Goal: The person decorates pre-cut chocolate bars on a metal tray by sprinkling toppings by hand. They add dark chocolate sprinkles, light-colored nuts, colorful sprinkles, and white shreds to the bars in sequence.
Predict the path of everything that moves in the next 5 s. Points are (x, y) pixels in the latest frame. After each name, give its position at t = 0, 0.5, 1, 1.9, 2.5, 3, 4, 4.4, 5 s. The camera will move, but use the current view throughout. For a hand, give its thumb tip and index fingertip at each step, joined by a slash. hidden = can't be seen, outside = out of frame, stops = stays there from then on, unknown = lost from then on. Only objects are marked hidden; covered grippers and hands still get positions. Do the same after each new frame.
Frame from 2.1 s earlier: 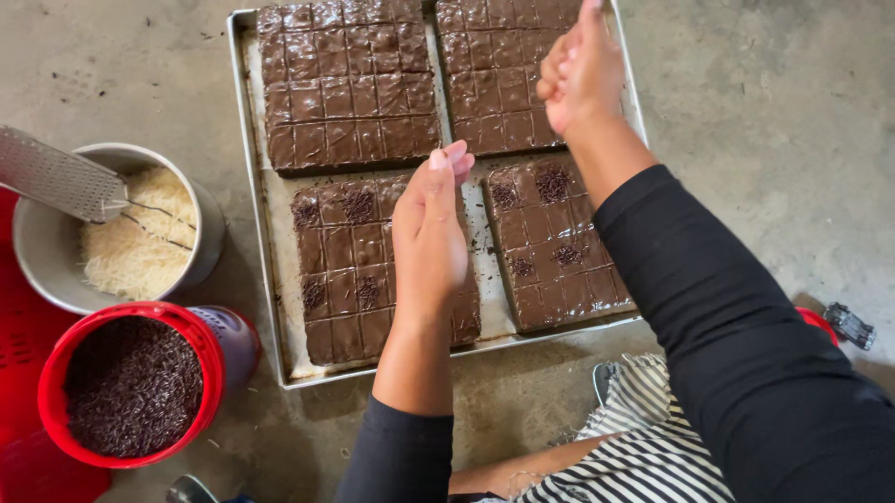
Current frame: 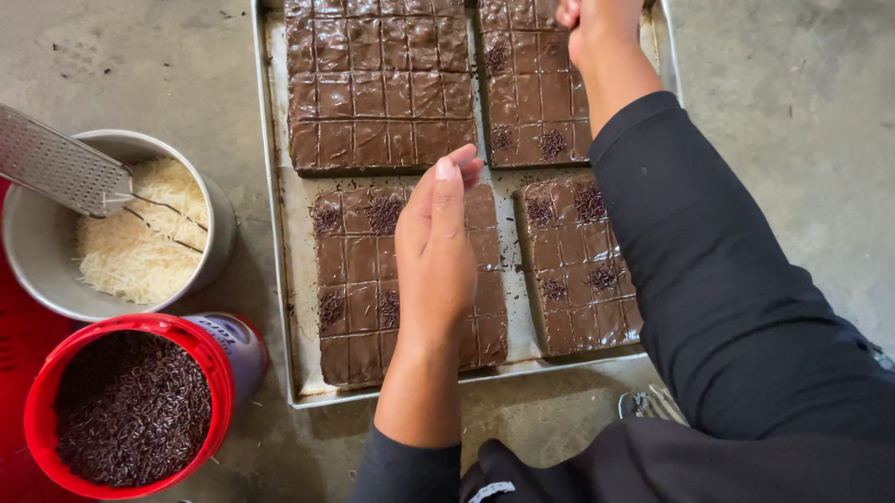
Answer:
handful of dark chocolate sprinkles: hidden hidden hidden hidden (144, 298) (304, 77) (440, 59) (442, 94) outside
left hand: (447, 171)/(471, 153) (452, 175)/(476, 158) (251, 199)/(317, 155) outside outside outside outside (7, 334)/(91, 275) (131, 293)/(183, 255)

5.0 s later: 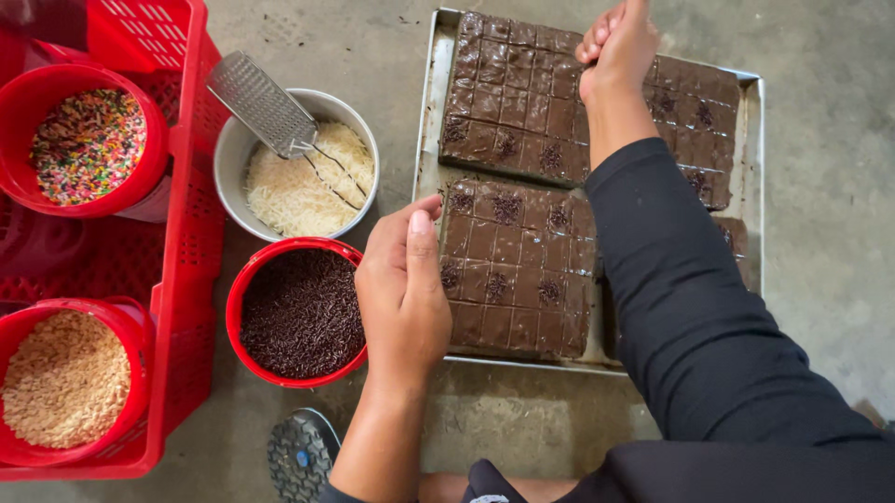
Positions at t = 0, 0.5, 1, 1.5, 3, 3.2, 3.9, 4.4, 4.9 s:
handful of dark chocolate sprinkles: (593, 53) (557, 25) hidden hidden hidden hidden hidden hidden hidden
handful of chopped nuts: hidden hidden hidden hidden hidden hidden (30, 356) (158, 279) (478, 208)
left hand: (418, 217)/(432, 202) (409, 212)/(424, 196) (389, 207)/(407, 187) (277, 191)/(327, 167) outside outside outside outside (325, 250)/(372, 210)
right hand: outside/(620, 27) outside/(581, 1) unknown

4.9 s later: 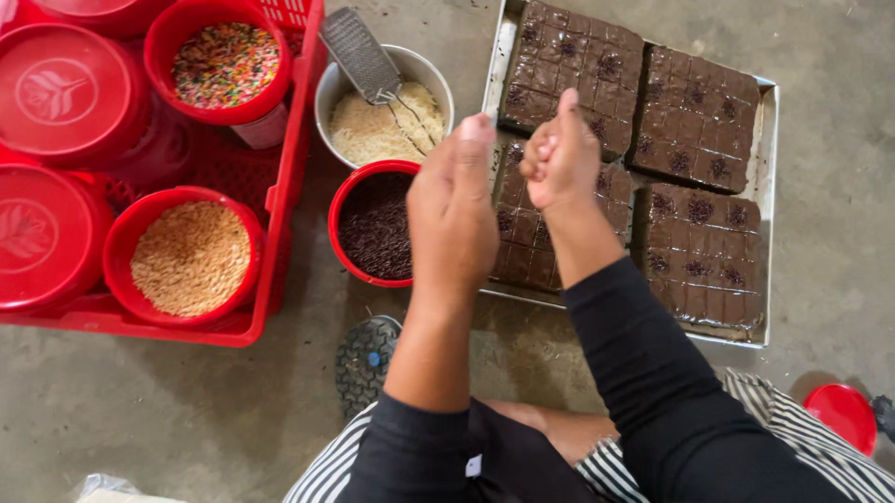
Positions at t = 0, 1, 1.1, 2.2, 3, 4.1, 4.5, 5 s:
handful of chopped nuts: (540, 159) (559, 196) (586, 185) (615, 263) (565, 250) (643, 211) (706, 210) (724, 211)
left hand: (472, 130)/(489, 121) (442, 134)/(467, 118) (440, 133)/(468, 118) (450, 159)/(482, 133) (438, 165)/(464, 129) (548, 166)/(563, 159) (700, 175)/(675, 215) (665, 195)/(663, 192)
right hand: (577, 92)/(561, 143) (629, 131)/(606, 168) (648, 136)/(623, 171) (672, 224)/(643, 256) (609, 205)/(585, 243) (720, 163)/(685, 199) (758, 154)/(726, 194) (763, 158)/(745, 206)

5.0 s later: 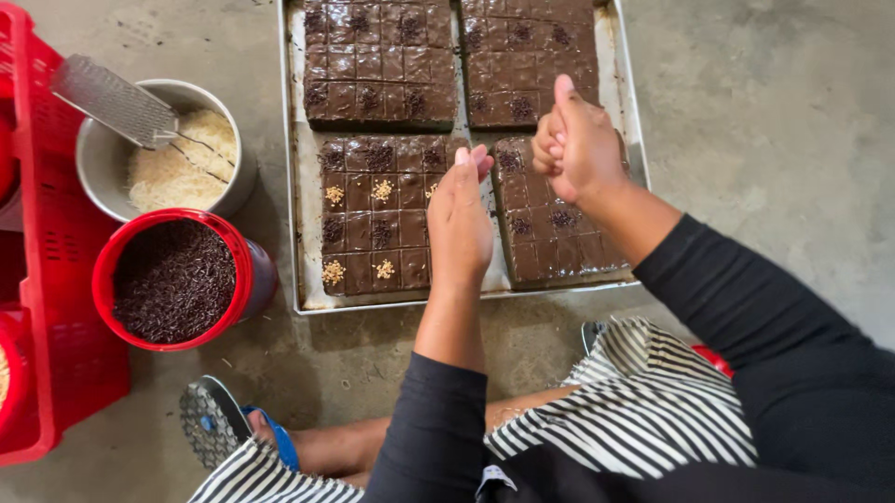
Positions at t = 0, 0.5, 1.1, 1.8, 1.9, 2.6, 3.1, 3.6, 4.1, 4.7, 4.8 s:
handful of chopped nuts: (551, 151) (525, 188) (571, 172) (612, 172) (609, 180) (627, 240) (612, 226) (572, 248) (529, 250) hidden hidden
left hand: (461, 157)/(480, 149) (461, 159)/(482, 150) (493, 168)/(510, 163) (499, 172)/(518, 166) (497, 171)/(516, 164) (514, 179)/(531, 173) (508, 173)/(529, 165) (499, 166)/(522, 156) (478, 156)/(503, 147) (152, 189)/(187, 153) outside
right hand: (567, 82)/(569, 139) (544, 111)/(546, 157) (599, 107)/(595, 156) (659, 101)/(644, 151) (662, 100)/(646, 150) (685, 181)/(660, 228) (658, 170)/(634, 218) (615, 164)/(600, 214) (541, 184)/(543, 230) (308, 80)/(321, 169) (133, 108)/(166, 201)

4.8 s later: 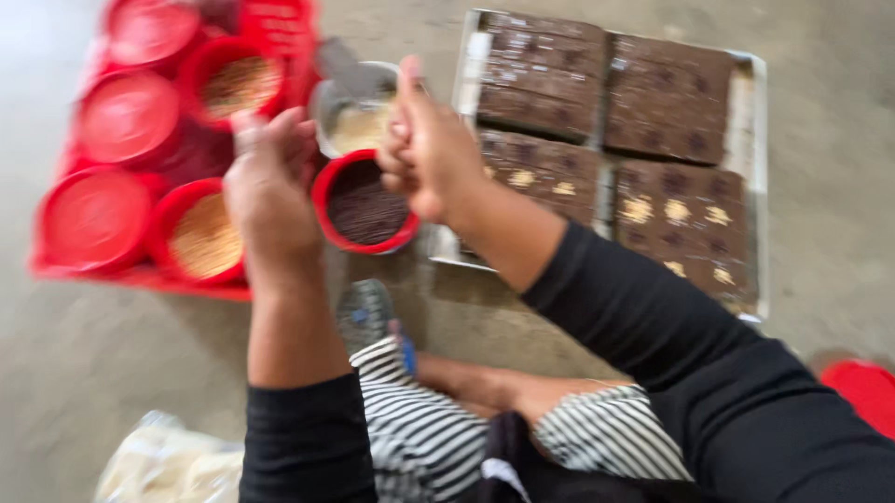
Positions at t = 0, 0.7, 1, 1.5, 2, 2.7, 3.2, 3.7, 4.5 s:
handful of chopped nuts: hidden hidden (197, 219) (206, 196) (259, 93) (502, 41) (554, 34) (578, 44) (618, 52)
left hand: (254, 130)/(303, 113) (28, 198)/(106, 167) outside/(78, 157) (16, 171)/(100, 135) (99, 144)/(157, 105) (359, 103)/(393, 94) (347, 105)/(382, 96) (340, 106)/(376, 95) (337, 111)/(375, 100)
right hand: (420, 69)/(413, 135) (218, 260)/(218, 250) (169, 203)/(186, 218) (182, 149)/(192, 184) (251, 13)/(265, 57) outside/(510, 23) outside/(570, 10) outside/(598, 24) (679, 1)/(640, 26)

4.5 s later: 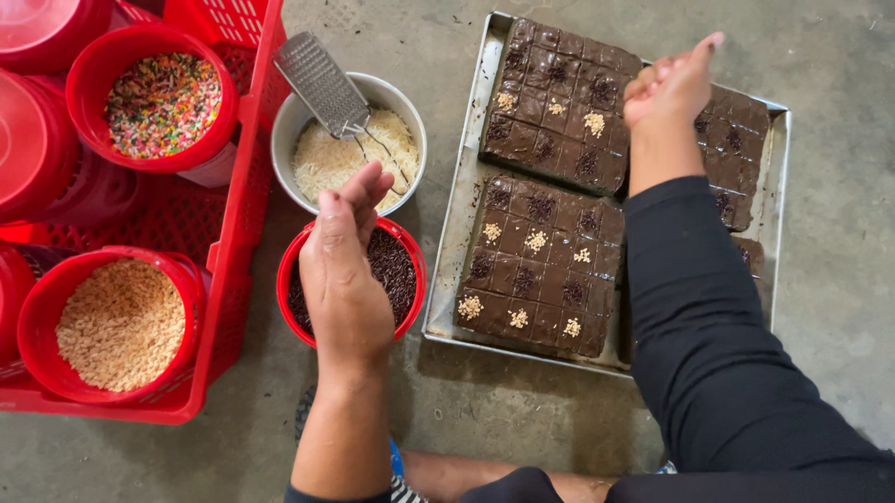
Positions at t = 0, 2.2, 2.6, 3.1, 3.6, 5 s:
handful of chopped nuts: hidden hidden hidden hidden (106, 281) (649, 149)
left hand: (323, 202)/(373, 168) (369, 206)/(411, 172) outside/(14, 212) outside outside (604, 187)/(629, 164)
right hand: (726, 43)/(678, 65) outside (172, 124)/(200, 187) (127, 341)/(135, 324) (44, 216)/(94, 262) (737, 76)/(695, 116)

